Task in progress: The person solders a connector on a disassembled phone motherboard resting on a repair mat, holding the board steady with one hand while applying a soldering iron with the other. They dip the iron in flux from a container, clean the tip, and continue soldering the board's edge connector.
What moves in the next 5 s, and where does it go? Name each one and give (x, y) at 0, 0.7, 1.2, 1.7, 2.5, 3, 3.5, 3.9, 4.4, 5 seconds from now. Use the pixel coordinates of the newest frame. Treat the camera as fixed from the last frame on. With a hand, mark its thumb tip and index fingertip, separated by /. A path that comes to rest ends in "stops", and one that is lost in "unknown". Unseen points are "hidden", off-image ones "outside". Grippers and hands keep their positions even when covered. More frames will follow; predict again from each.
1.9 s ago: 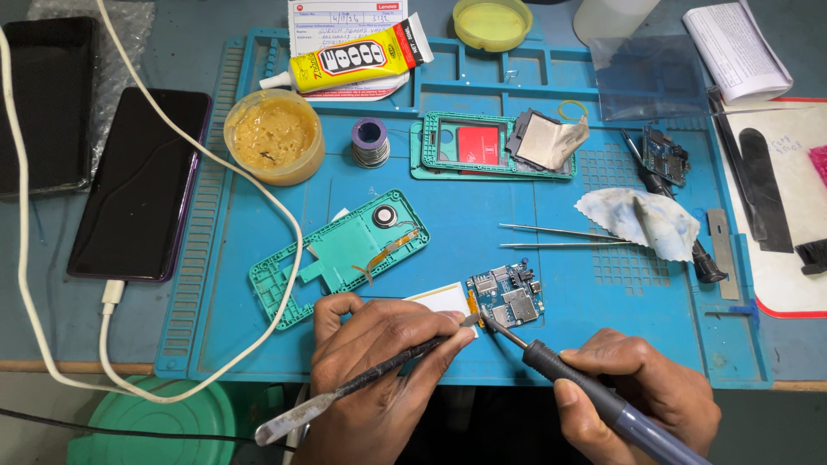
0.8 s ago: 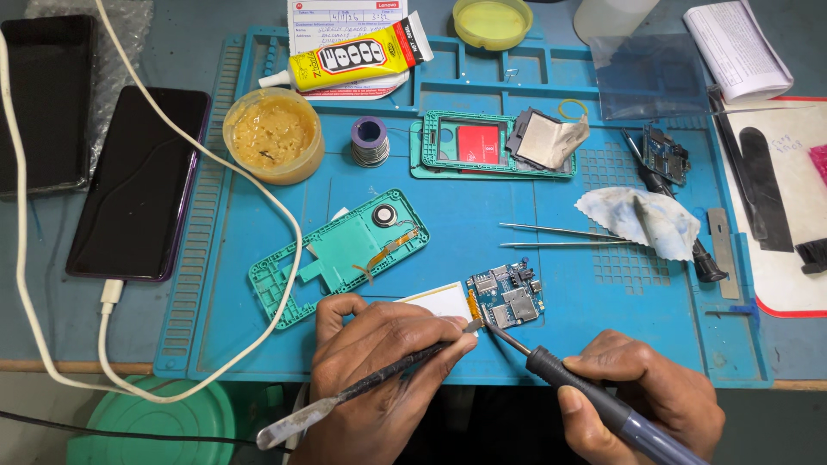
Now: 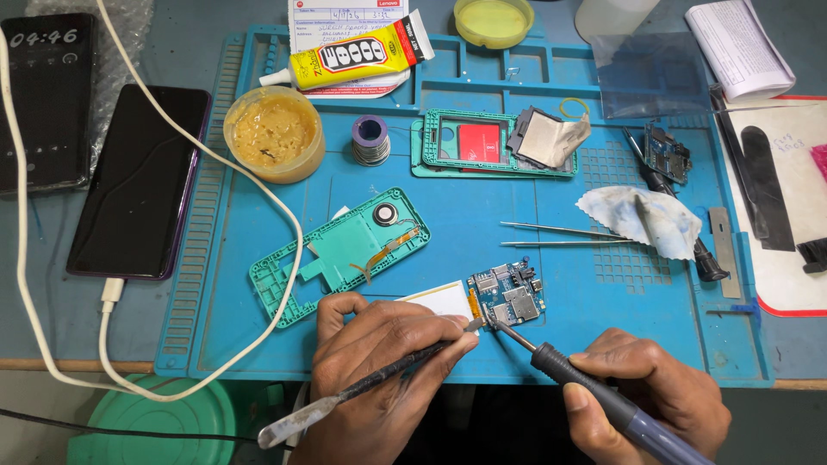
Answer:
soldering iron with black and blue handle: (600, 395) (594, 393) (593, 392) (594, 389) (591, 387) (592, 383) (597, 357) (598, 365) stops
left hand: (469, 346)/(453, 335) (466, 343)/(453, 331) (466, 340)/(453, 328) (467, 335)/(450, 323) (470, 327)/(456, 321) (470, 330)/(454, 314) (467, 320)/(450, 310) stops
right hand: (570, 384)/(583, 360) (563, 381)/(576, 355) (559, 379)/(573, 354) (560, 379)/(573, 355) (557, 370)/(571, 356) (558, 368)/(572, 349) (564, 348)/(595, 323) (570, 348)/(593, 343) (561, 349)/(584, 344) (556, 350)/(579, 343)

